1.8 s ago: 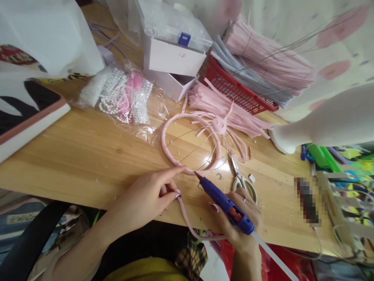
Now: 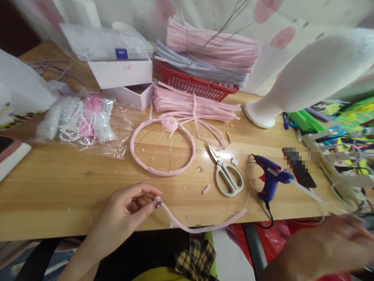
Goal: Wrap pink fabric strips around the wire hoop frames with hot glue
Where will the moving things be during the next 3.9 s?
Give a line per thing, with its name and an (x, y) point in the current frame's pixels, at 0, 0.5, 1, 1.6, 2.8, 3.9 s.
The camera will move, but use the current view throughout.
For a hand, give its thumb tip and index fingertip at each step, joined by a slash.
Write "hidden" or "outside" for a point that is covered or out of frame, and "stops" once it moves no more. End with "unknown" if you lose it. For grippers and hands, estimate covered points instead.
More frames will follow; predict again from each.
long pink fabric strip: (200, 230) (207, 186) (210, 174) (211, 172) (214, 174) (214, 175)
left hand: (159, 198)/(157, 195) (164, 186)/(163, 180) (154, 184)/(162, 171) (153, 185)/(161, 171) (164, 177)/(168, 175) (164, 179)/(166, 180)

